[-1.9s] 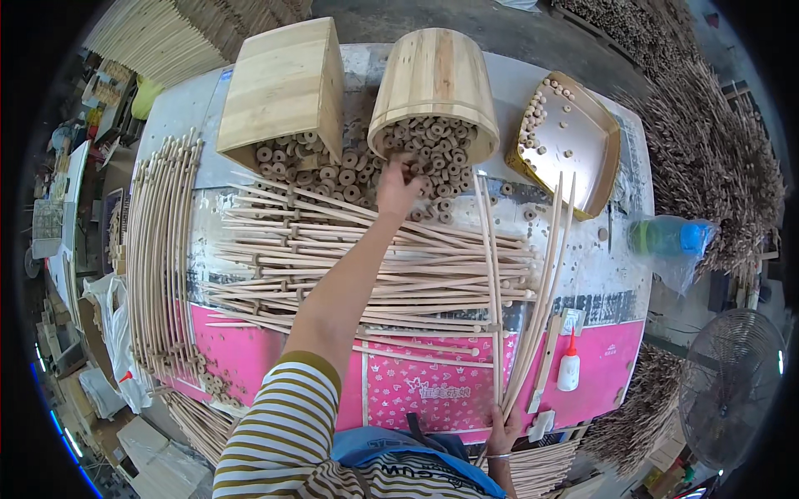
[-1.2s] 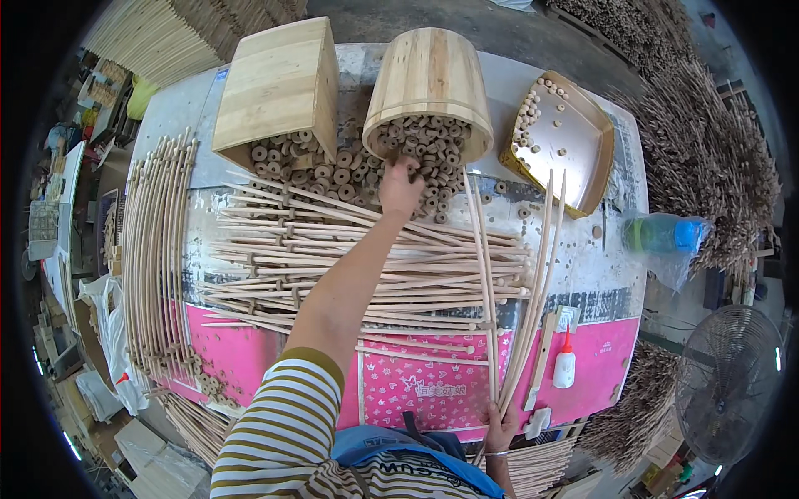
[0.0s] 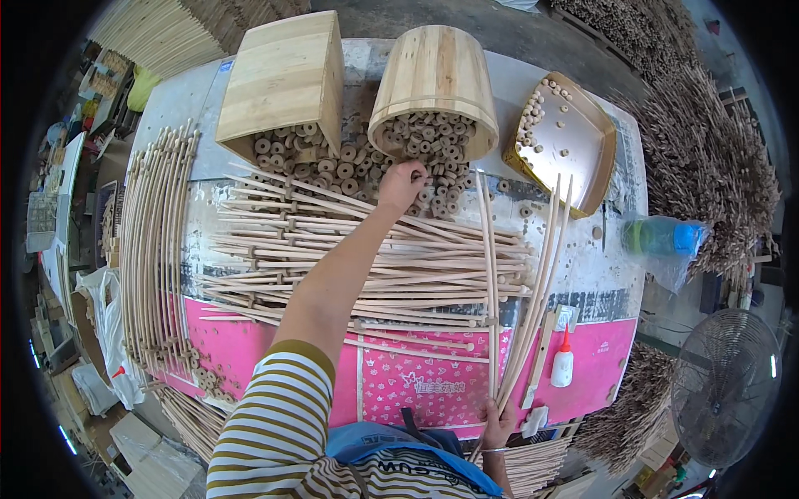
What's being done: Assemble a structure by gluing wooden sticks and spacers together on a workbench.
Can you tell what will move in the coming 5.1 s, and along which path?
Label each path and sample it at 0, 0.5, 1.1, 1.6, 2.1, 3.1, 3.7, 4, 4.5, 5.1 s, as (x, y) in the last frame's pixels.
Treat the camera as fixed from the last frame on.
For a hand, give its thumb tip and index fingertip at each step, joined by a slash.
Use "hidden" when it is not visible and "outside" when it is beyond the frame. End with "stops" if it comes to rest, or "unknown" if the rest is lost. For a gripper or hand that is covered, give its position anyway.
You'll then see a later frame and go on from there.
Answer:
bunch of long wooden sticks: (516, 302) (513, 302) (461, 296) (371, 323) (352, 342) (320, 364) (331, 368) stops
handful of wooden ring spacers: (416, 176) (419, 176) (321, 196) (226, 268) (210, 298) (221, 345) (201, 340) (207, 342) (242, 362) (207, 361)
left hand: (426, 185)/(424, 173) (423, 186)/(421, 173) (314, 173)/(331, 178) (218, 252)/(232, 251) (194, 283)/(211, 279) (208, 326)/(220, 318) (198, 329)/(198, 315) (208, 333)/(204, 319) (252, 356)/(246, 346) (192, 352)/(190, 333)
right hand: (492, 402)/(492, 399) (492, 400)/(491, 399) (477, 410)/(480, 407) (443, 434)/(444, 425) (435, 442)/(436, 432) (407, 452)/(407, 445) (422, 462)/(421, 450) (423, 460)/(422, 449) (398, 451)/(400, 445) (410, 441)/(415, 430)

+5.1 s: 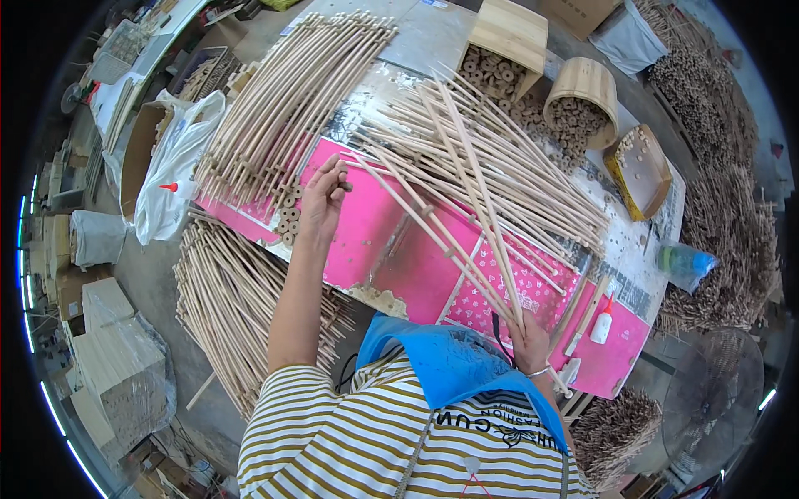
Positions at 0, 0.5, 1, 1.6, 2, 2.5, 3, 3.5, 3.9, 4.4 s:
bunch of long wooden sticks: (462, 237) (435, 251) (436, 254) (437, 253) (439, 257) (443, 244) (437, 247) (438, 251) stops
handful of wooden ring spacers: (340, 187) (335, 162) (336, 164) (345, 168) (345, 172) (407, 205) (322, 158) (312, 157) (318, 152) (326, 152)
left hand: (334, 169)/(335, 156) (331, 139)/(335, 141) (328, 141)/(334, 142) (337, 141)/(352, 143) (342, 142)/(355, 146) (418, 191)/(421, 196) (319, 141)/(329, 133) (315, 132)/(325, 129) (328, 145)/(328, 139) (337, 153)/(336, 138)
right hand: (509, 320)/(513, 313) (502, 339)/(507, 327) (499, 344)/(502, 332) (500, 342)/(503, 329) (499, 342)/(504, 331) (486, 315)/(493, 306) (499, 319)/(504, 307) stops

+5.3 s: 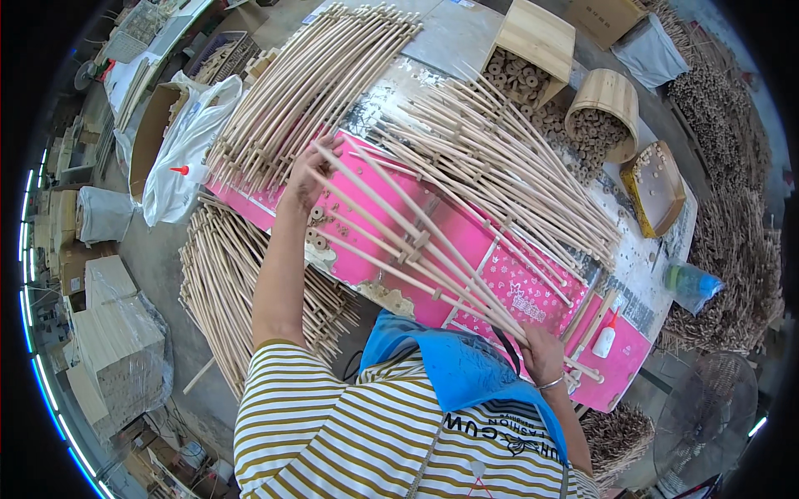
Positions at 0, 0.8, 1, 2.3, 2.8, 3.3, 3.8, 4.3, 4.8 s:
bunch of long wooden sticks: (434, 262) (431, 270) (430, 272) (480, 248) (498, 215) (485, 219) (476, 221) (476, 221) hidden
handful of wooden ring spacers: (325, 165) (337, 168) (338, 171) (336, 187) hidden hidden hidden hidden hidden
left hand: (328, 148)/(332, 136) (339, 149)/(353, 142) (341, 151)/(353, 142) (345, 186)/(332, 181) (441, 225)/(445, 228) (461, 217)/(462, 222) (452, 227)/(454, 231) (493, 217)/(496, 223) (526, 189)/(536, 166)
right hand: (519, 341)/(522, 323) (514, 349)/(513, 328) (511, 351)/(512, 330) (509, 327)/(516, 313) (541, 260)/(552, 231) (544, 257)/(544, 240) (523, 278)/(529, 261) (500, 275)/(501, 269) (478, 295)/(480, 291)

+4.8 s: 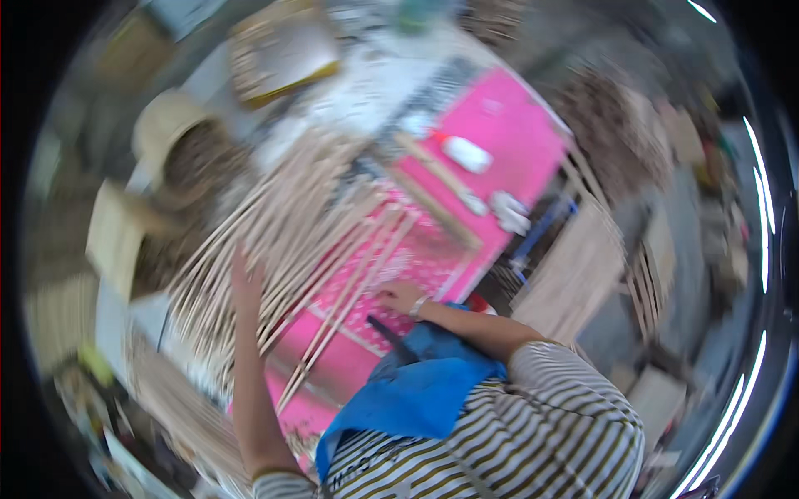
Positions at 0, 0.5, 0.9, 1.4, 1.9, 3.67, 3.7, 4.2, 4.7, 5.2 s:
batch of ball-tipped sticks with spacers: hidden (306, 260) (306, 262) (339, 305) (351, 323) (354, 340) (351, 339) (365, 326) (364, 303) (356, 296)
left hand: (261, 262)/(240, 240) (279, 288)/(253, 254) (278, 299)/(276, 262) (329, 329)/(330, 300) (354, 340)/(353, 311) (356, 333)/(336, 320) (355, 340)/(333, 328) (338, 345)/(318, 320) (305, 330)/(291, 299) (309, 314)/(294, 283)
right hand: (378, 302)/(376, 295) (423, 314)/(417, 309) (411, 307)/(408, 303) (406, 281)/(399, 273) (356, 253)/(344, 242) (384, 271)/(363, 260) (382, 271)/(361, 265) (381, 256)/(371, 256) (397, 213)/(379, 206) (391, 253)/(384, 248)

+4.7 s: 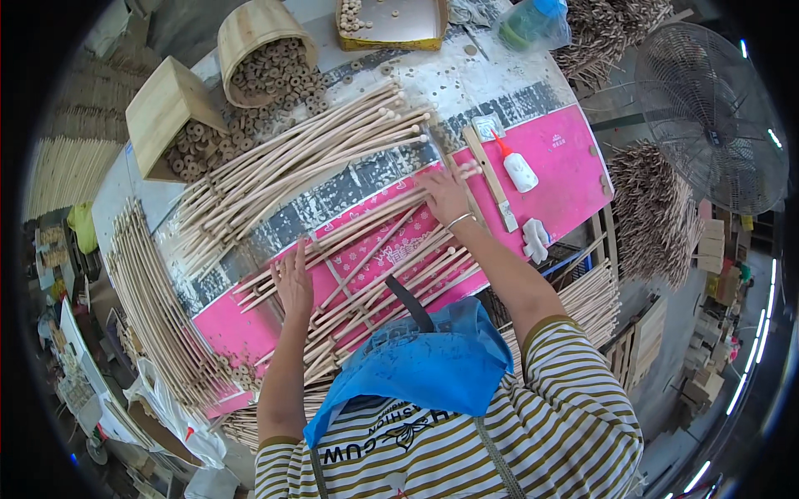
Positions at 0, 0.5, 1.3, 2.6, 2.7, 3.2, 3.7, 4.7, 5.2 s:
batch of ball-tipped sticks with spacers: (368, 268) (363, 259) (368, 254) (374, 241) (374, 244) (378, 253) (377, 257) (381, 249) (384, 243)
left hand: (301, 274)/(299, 240) (310, 261)/(308, 225) (320, 235)/(322, 217) (321, 219)/(341, 201) (318, 221)/(337, 204) (375, 275)/(383, 237) (357, 293)/(352, 258) (348, 266)/(361, 248) (352, 258)/(371, 231)
right hand: (431, 196)/(417, 184) (410, 231)/(405, 224) (443, 174)/(436, 163) (467, 178)/(467, 174) (475, 176)/(475, 173) (436, 253)/(422, 235) (447, 237)/(439, 225) (468, 219)/(467, 210) (482, 201)/(484, 189)

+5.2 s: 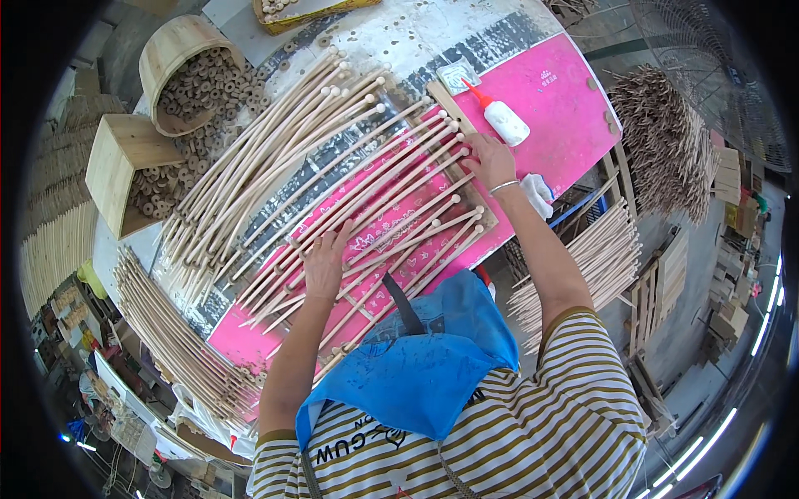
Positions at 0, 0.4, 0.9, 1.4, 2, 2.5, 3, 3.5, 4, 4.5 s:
left hand: (337, 252)/(348, 222) (332, 256)/(347, 227) (333, 276)/(350, 247) (337, 285)/(352, 257) (335, 270)/(339, 247) (330, 248)/(331, 242) (348, 258)/(360, 230) (353, 262)/(349, 236) (360, 283)/(366, 256) (363, 292)/(356, 271)
right hand: (468, 162)/(467, 149) (473, 164)/(476, 157) (468, 158)/(470, 149) (463, 144)/(466, 138) (413, 247)/(399, 236) (423, 252)/(412, 245) (422, 254)/(408, 247) (424, 225)/(414, 221) (437, 241)/(427, 239) (431, 229)/(427, 227)

